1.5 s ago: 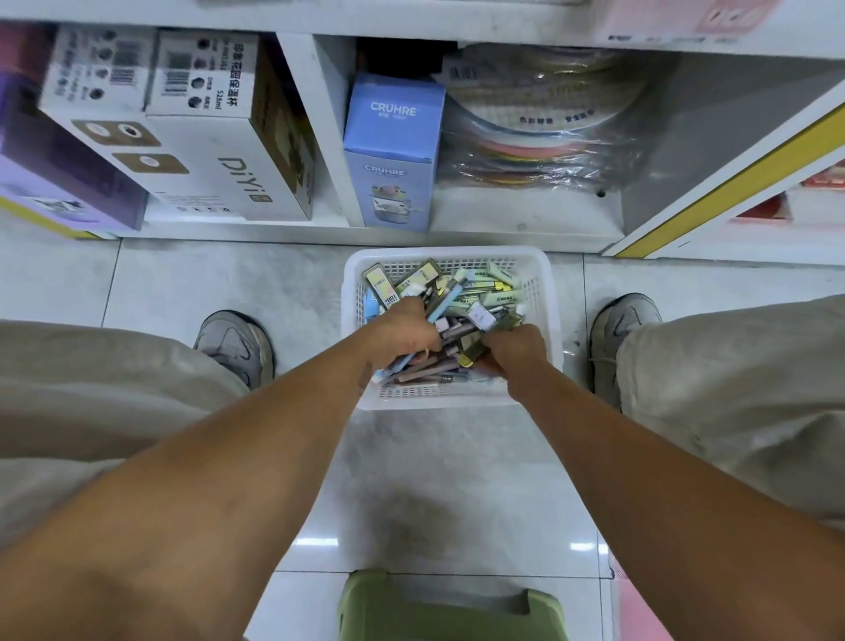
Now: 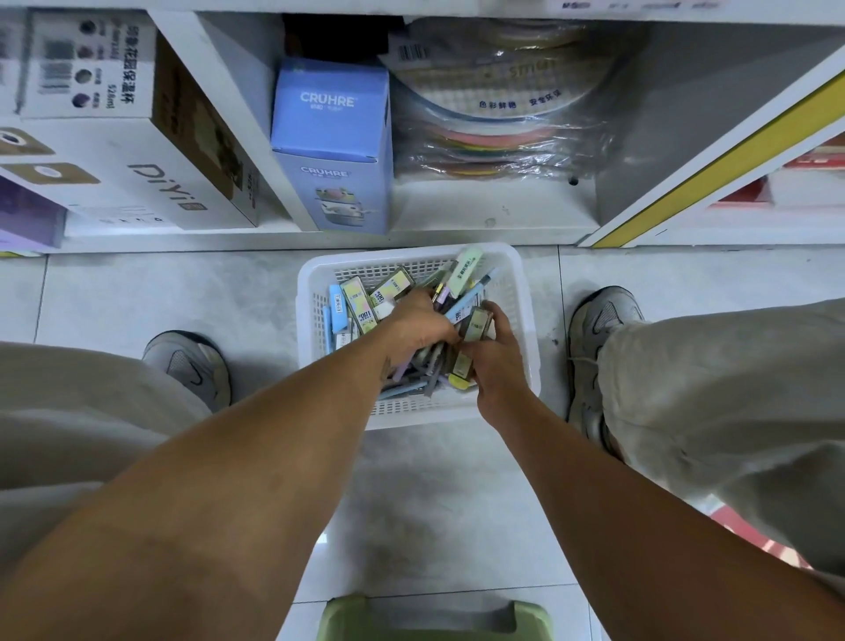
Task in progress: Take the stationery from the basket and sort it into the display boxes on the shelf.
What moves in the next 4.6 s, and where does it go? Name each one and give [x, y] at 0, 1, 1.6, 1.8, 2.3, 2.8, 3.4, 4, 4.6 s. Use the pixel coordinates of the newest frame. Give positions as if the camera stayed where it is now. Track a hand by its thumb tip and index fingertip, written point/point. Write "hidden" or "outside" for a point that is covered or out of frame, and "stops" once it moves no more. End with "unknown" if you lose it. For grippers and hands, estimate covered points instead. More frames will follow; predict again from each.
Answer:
yellow pencil lead case: [470, 346] [459, 315] [471, 337] [508, 332] [575, 40] hidden outside hidden hidden
lavender and black pencil lead case: hidden [426, 338] [410, 343] [400, 342] [299, 145] hidden hidden hidden hidden
light blue mechanical pencil: [462, 303] [432, 303] [428, 298] [431, 279] hidden hidden hidden hidden hidden
purple mechanical pencil: hidden [408, 377] [387, 358] [374, 348] [205, 149] hidden hidden hidden hidden
left hand: [457, 342]/[448, 316] [433, 363]/[444, 358] [429, 350]/[423, 341] [427, 347]/[422, 336] [383, 176]/[363, 134] unknown
right hand: [456, 349]/[470, 305] [456, 328]/[440, 306] [467, 295]/[455, 312] [478, 315]/[482, 314] outside unknown

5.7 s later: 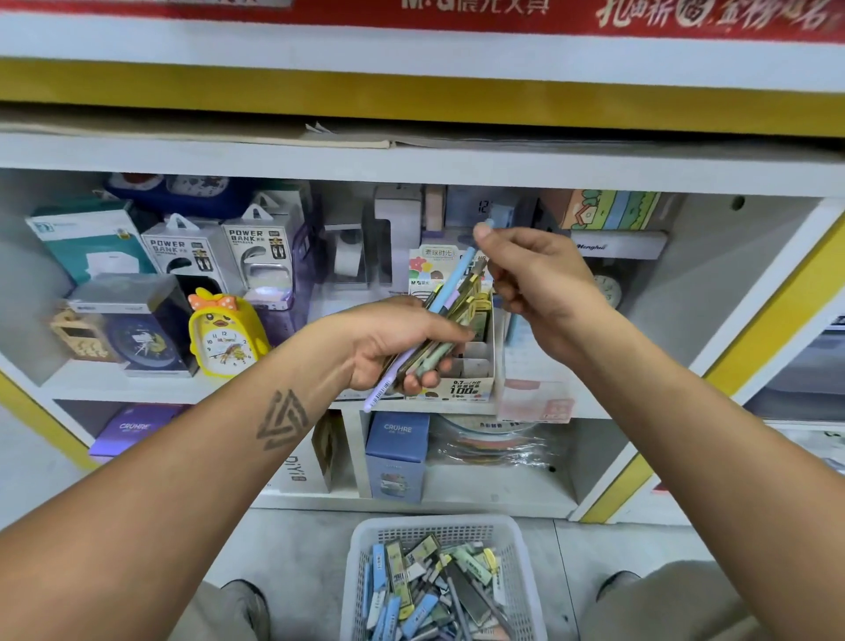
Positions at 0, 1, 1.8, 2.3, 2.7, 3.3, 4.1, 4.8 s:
light blue mechanical pencil: [449, 286] [522, 313] [525, 322] [525, 322] [525, 322] hidden hidden hidden
pale pink mechanical pencil: hidden [457, 303] [475, 286] [516, 286] [516, 306] [511, 315] hidden hidden
small green eraser: hidden [445, 348] [456, 352] [426, 362] [425, 337] [443, 345] [440, 334] [373, 332]
yellow pencil lead case: hidden [464, 293] [474, 313] [451, 324] [441, 304] [455, 309] [432, 297] [333, 283]
purple mechanical pencil: [399, 359] [413, 357] [421, 347] [392, 353] [395, 334] [410, 341] [389, 338] [296, 321]
left hand: [474, 345]/[459, 353] [478, 341]/[467, 346] [489, 349]/[496, 358] [458, 364]/[464, 362] [459, 330]/[463, 337] [471, 339]/[476, 345] [465, 316]/[472, 330] [360, 310]/[357, 315]
right hand: [477, 237]/[480, 255] [537, 284]/[539, 277] [509, 262]/[499, 272] [566, 239]/[556, 245] [545, 262]/[554, 254] [524, 294]/[533, 291] [449, 298]/[450, 316] [370, 346]/[366, 313]

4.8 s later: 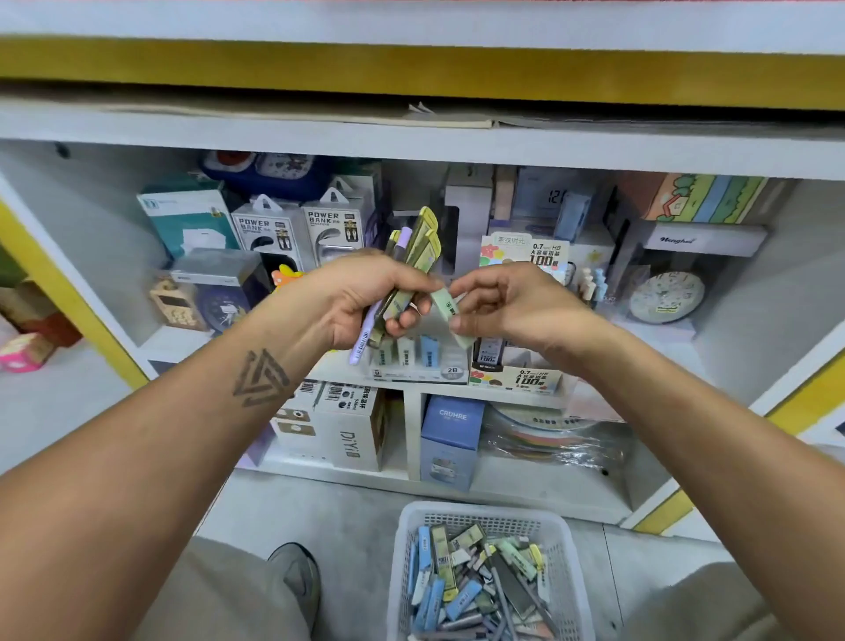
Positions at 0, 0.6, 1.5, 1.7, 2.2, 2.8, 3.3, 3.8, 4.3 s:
small green eraser: [452, 315] [401, 282] [385, 306] hidden hidden hidden hidden hidden hidden
yellow pencil lead case: [416, 264] [327, 264] [337, 275] [371, 276] [557, 263] [553, 306] hidden hidden hidden
yellow pencil lead case: hidden hidden hidden hidden [480, 266] [503, 277] [527, 296] [562, 290] [548, 298]
yellow pencil lead case: hidden hidden hidden hidden [456, 261] [475, 293] [492, 316] [458, 316] [489, 310]
purple mechanical pencil: [379, 299] [302, 295] [312, 298] [340, 300] [460, 303] [471, 309] [485, 326] [469, 304] [474, 316]
left hand: [440, 292]/[437, 296] [353, 269]/[348, 279] [363, 265]/[367, 285] [388, 265]/[404, 290] [509, 283]/[516, 291] [524, 285]/[528, 297] [552, 297]/[557, 304] [501, 292]/[514, 295] [525, 308]/[533, 309]
right hand: [448, 328]/[445, 295] [415, 268]/[412, 264] [401, 301]/[382, 296] [405, 245]/[392, 250] [586, 221]/[591, 220] [559, 286]/[566, 278] [548, 253]/[544, 256] [569, 274]/[567, 263] [558, 278]/[548, 278]

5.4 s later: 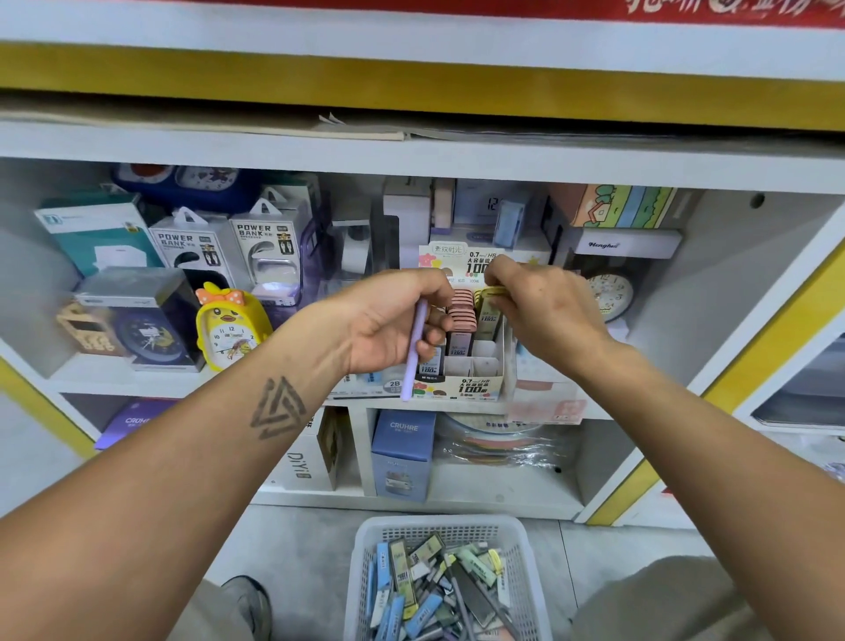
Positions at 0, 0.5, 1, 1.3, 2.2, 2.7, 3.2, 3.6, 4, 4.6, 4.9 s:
purple mechanical pencil: [417, 333] [440, 303] [487, 319] [575, 293] [539, 311] hidden hidden hidden hidden hidden hidden
left hand: [450, 305]/[447, 306] [449, 277]/[457, 272] [522, 288]/[520, 282] [521, 326]/[523, 313] [541, 387]/[531, 328] [429, 440]/[439, 444] [406, 635]/[397, 596] [429, 599]/[403, 546] [422, 599]/[405, 549] [436, 581]/[432, 547] [456, 596]/[434, 544]
right hand: [494, 292]/[498, 282] [465, 282]/[465, 297] [524, 254]/[522, 247] [593, 251]/[589, 248] [564, 309]/[537, 271] [483, 450]/[460, 454] [486, 613]/[497, 600] [468, 599]/[496, 571] [460, 585]/[485, 579] [463, 570]/[472, 575] [454, 579]/[458, 570]

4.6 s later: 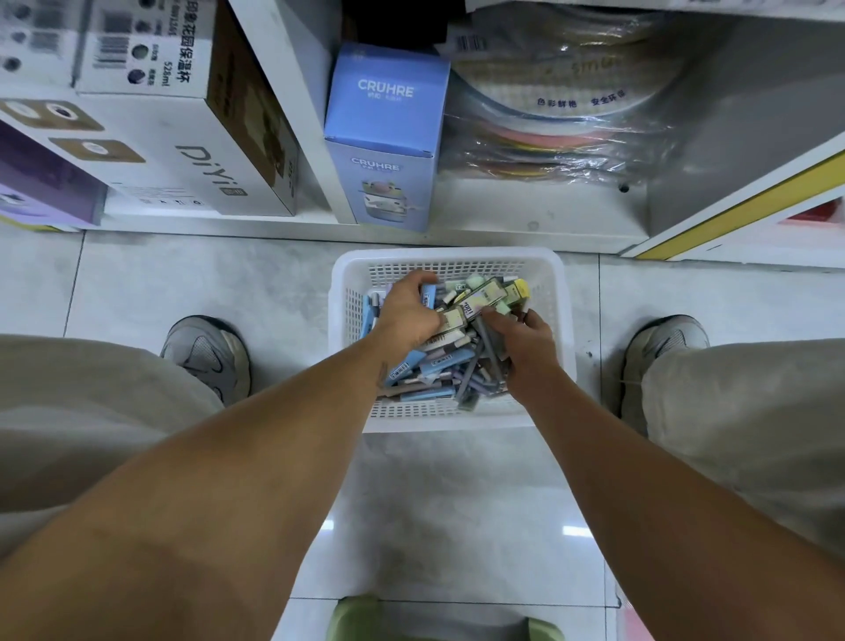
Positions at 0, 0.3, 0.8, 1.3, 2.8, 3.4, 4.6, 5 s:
bunch of yellow lead cases and a pencil: [462, 307] [471, 298] [470, 309] [473, 309] [418, 297] [397, 303] [328, 306] [315, 303]
yellow pencil lead case: hidden hidden hidden hidden hidden hidden [388, 377] [384, 360]
left hand: [441, 321]/[437, 285] [467, 337]/[440, 281] [480, 351]/[458, 298] [486, 354]/[474, 301] [455, 280]/[443, 285] [422, 314]/[416, 299] [359, 323]/[351, 308] [345, 319]/[333, 301]
right hand: [477, 311]/[487, 315] [465, 320]/[469, 310] [465, 315]/[456, 314] [468, 315]/[459, 315] [503, 323]/[508, 309] [432, 347]/[427, 345] [397, 360]/[408, 349] [386, 360]/[388, 349]

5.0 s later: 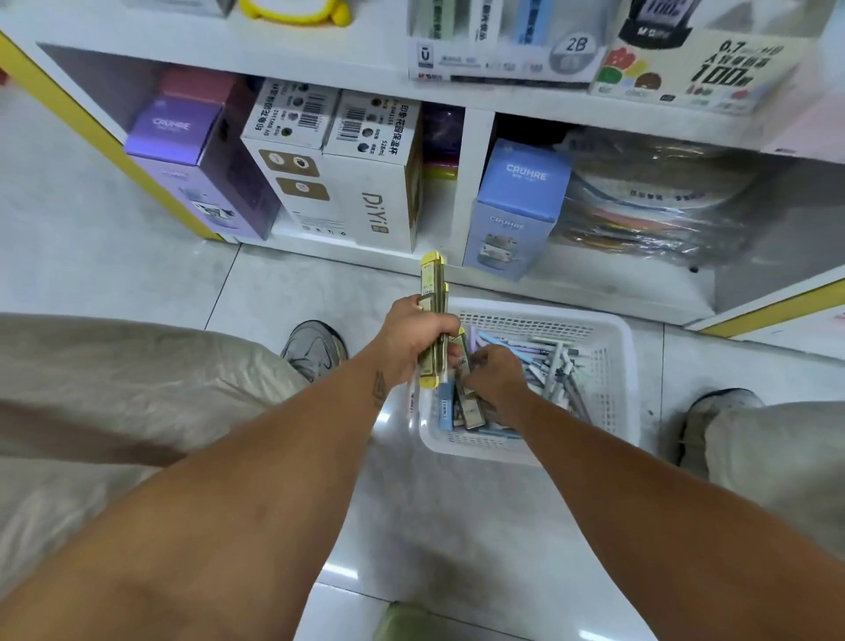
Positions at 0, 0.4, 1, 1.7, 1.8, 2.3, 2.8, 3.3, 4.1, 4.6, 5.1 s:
bunch of yellow lead cases and a pencil: [433, 321] [479, 298] outside outside outside outside outside outside outside outside outside
yellow pencil lead case: [466, 383] [562, 307] outside outside outside outside hidden hidden hidden hidden hidden
left hand: [455, 338]/[447, 322] [508, 328]/[506, 298] outside outside outside outside outside outside outside outside outside
right hand: [469, 383]/[470, 374] [554, 333]/[555, 308] outside outside outside outside outside outside outside outside outside

